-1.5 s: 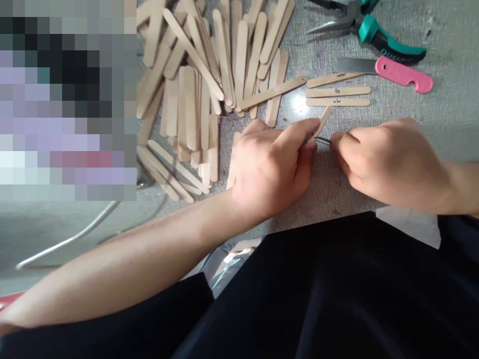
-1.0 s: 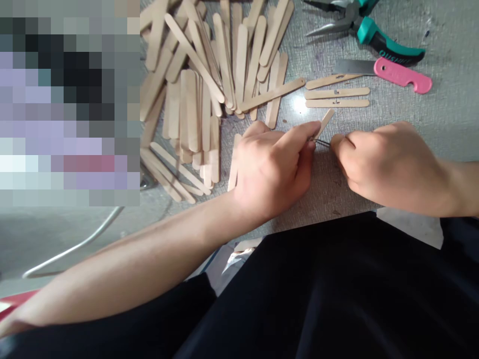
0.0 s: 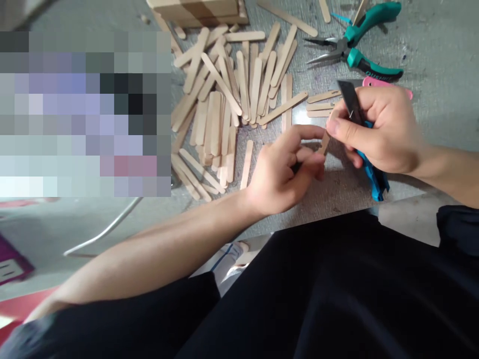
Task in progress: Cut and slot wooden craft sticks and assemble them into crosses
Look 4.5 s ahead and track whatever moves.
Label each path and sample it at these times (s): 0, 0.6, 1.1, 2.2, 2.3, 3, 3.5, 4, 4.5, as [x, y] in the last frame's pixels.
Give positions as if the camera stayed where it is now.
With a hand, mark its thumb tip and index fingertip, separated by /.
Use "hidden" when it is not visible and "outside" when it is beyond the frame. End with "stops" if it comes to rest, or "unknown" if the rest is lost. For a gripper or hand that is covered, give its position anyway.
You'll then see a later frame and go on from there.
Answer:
notched wooden craft stick: [326, 141] [316, 143] [316, 137] [313, 138] [313, 138] [315, 142] stops
blue utility knife with black blade: [362, 140] [345, 130] [351, 130] [323, 136] [323, 136] [321, 138] stops
left hand: [322, 159]/[325, 144] [325, 136]/[309, 143] [306, 127]/[308, 129] [304, 134]/[312, 140] [305, 133]/[312, 140] [309, 139]/[316, 139] stops
right hand: [313, 128]/[335, 136] [321, 147]/[337, 150] [330, 141]/[341, 144] [335, 142]/[338, 149] [335, 142]/[338, 149] [334, 139]/[339, 144] [336, 141]/[340, 144] [344, 139]/[342, 144] [344, 140]/[342, 147]

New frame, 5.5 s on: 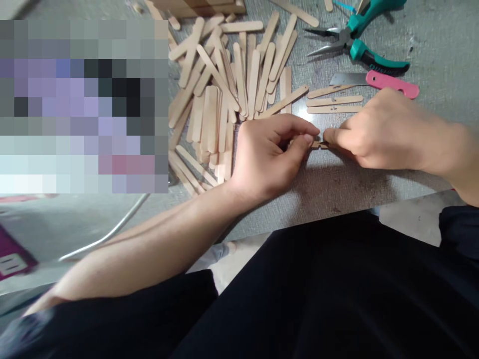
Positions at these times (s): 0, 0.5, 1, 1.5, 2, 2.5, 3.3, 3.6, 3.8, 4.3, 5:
notched wooden craft stick: [316, 145] [316, 136] [315, 136] [316, 140] [297, 111] [319, 119] [319, 126] [319, 124] [319, 123] [321, 124] [323, 126]
blue utility knife with black blade: [323, 141] [325, 134] [327, 133] [328, 136] [367, 112] [362, 128] [333, 123] [335, 122] [335, 122] [334, 124] [333, 129]
left hand: [309, 136]/[317, 140] [317, 131]/[309, 132] [322, 118]/[303, 144] [315, 122]/[303, 145] [286, 94]/[291, 129] [335, 134]/[321, 140] [325, 150]/[316, 115] [326, 150]/[317, 112] [326, 149]/[317, 111] [324, 156]/[319, 105] [318, 152]/[324, 116]
right hand: [351, 138]/[345, 145] [342, 134]/[340, 136] [335, 136]/[348, 147] [337, 140]/[360, 153] [343, 110]/[350, 132] [338, 122]/[364, 147] [339, 129]/[322, 121] [343, 127]/[320, 116] [344, 128]/[319, 115] [339, 129]/[319, 119] [338, 135]/[320, 124]

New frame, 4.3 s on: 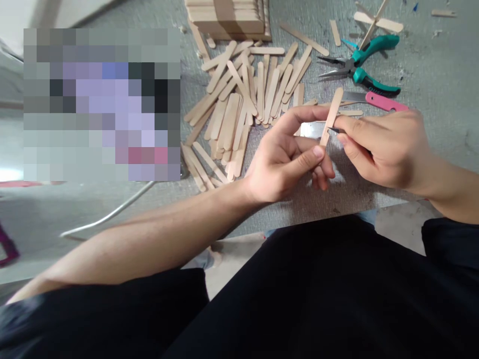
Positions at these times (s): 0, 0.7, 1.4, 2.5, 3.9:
notched wooden craft stick: [328, 130] [329, 131] [330, 133] [334, 138] [334, 141]
blue utility knife with black blade: [338, 132] [336, 135] [342, 135] [341, 142] [340, 143]
left hand: [331, 155]/[325, 115] [324, 152]/[330, 124] [324, 157]/[340, 122] [330, 159]/[337, 128] [327, 167]/[343, 125]
right hand: [342, 135]/[324, 127] [341, 140]/[325, 132] [346, 144]/[329, 135] [343, 148]/[329, 139] [344, 148]/[329, 143]

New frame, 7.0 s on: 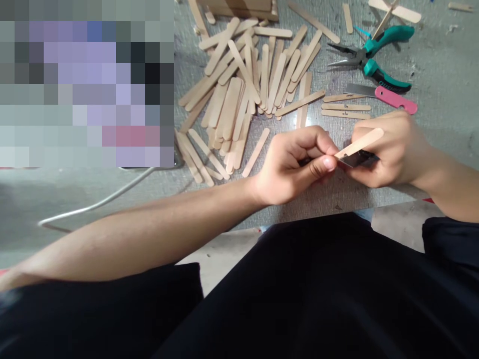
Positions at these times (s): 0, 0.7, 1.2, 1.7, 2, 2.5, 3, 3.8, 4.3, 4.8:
notched wooden craft stick: [345, 153] [344, 170] [344, 163] [344, 155] [346, 155] [354, 171] [355, 176] [359, 183] [359, 184] [346, 156]
blue utility knife with black blade: [364, 159] [356, 173] [358, 164] [361, 159] [362, 162] [356, 178] [356, 185] [360, 190] [358, 191] [370, 164]
left hand: [336, 174]/[330, 171] [347, 200]/[324, 186] [352, 182]/[327, 177] [349, 172]/[326, 167] [352, 175]/[328, 169] [349, 178]/[337, 184] [342, 184]/[339, 187] [345, 189]/[340, 189] [342, 190]/[339, 192] [338, 177]/[336, 179]
right hand: [337, 166]/[342, 156] [332, 168]/[351, 166] [330, 151]/[357, 158] [340, 149]/[354, 158] [339, 161]/[362, 165] [368, 170]/[380, 169] [370, 175]/[380, 171] [363, 178]/[370, 180] [362, 177]/[376, 179] [352, 165]/[349, 170]

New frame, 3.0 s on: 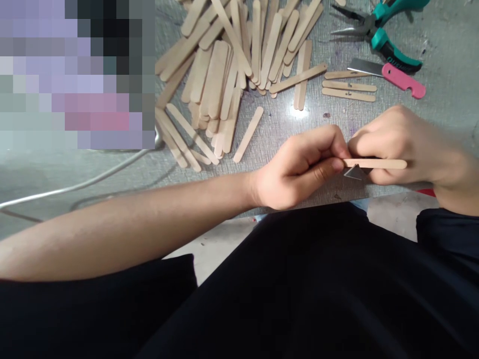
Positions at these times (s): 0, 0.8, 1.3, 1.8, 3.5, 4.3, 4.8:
notched wooden craft stick: [359, 163] [363, 170] [364, 170] [351, 140] [353, 142] [349, 145] [349, 156]
blue utility knife with black blade: [357, 174] [361, 179] [359, 180] [373, 152] [366, 150] [364, 151] [363, 161]
left hand: [345, 170]/[341, 174] [348, 176]/[342, 177] [346, 177]/[341, 180] [341, 162]/[338, 165] [346, 174]/[357, 129] [341, 171]/[358, 111] [354, 180]/[349, 159]
right hand: [372, 163]/[384, 159] [365, 166]/[373, 169] [364, 165]/[379, 168] [354, 152]/[350, 157] [341, 147]/[351, 153] [338, 155]/[349, 155] [327, 168]/[336, 157]

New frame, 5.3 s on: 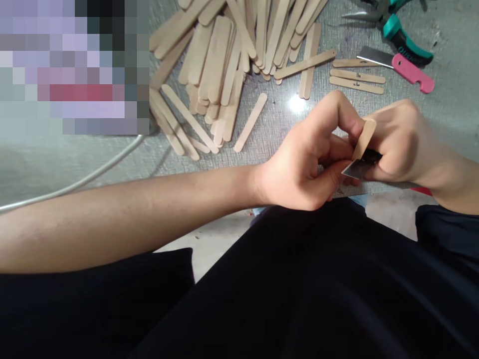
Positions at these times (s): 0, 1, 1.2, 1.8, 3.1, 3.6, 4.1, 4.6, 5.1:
notched wooden craft stick: [359, 151] [364, 151] [363, 152] [363, 151] [344, 111] [331, 105] [319, 97] [325, 107] [328, 115]
blue utility knife with black blade: [367, 161] [375, 160] [375, 160] [371, 163] [393, 129] [408, 96] [356, 113] [362, 120] [374, 111]
left hand: [363, 172]/[356, 157] [354, 174]/[361, 155] [347, 174]/[358, 158] [348, 173]/[352, 148] [365, 132]/[339, 92] [353, 125]/[330, 83] [327, 106]/[321, 103] [332, 108]/[319, 90] [315, 115]/[322, 116]
right hand: [335, 165]/[357, 160] [343, 166]/[351, 163] [345, 163]/[349, 164] [331, 180]/[364, 171] [355, 134]/[360, 139] [362, 117]/[382, 111] [344, 123]/[357, 150] [344, 125]/[355, 143] [350, 114]/[356, 134]

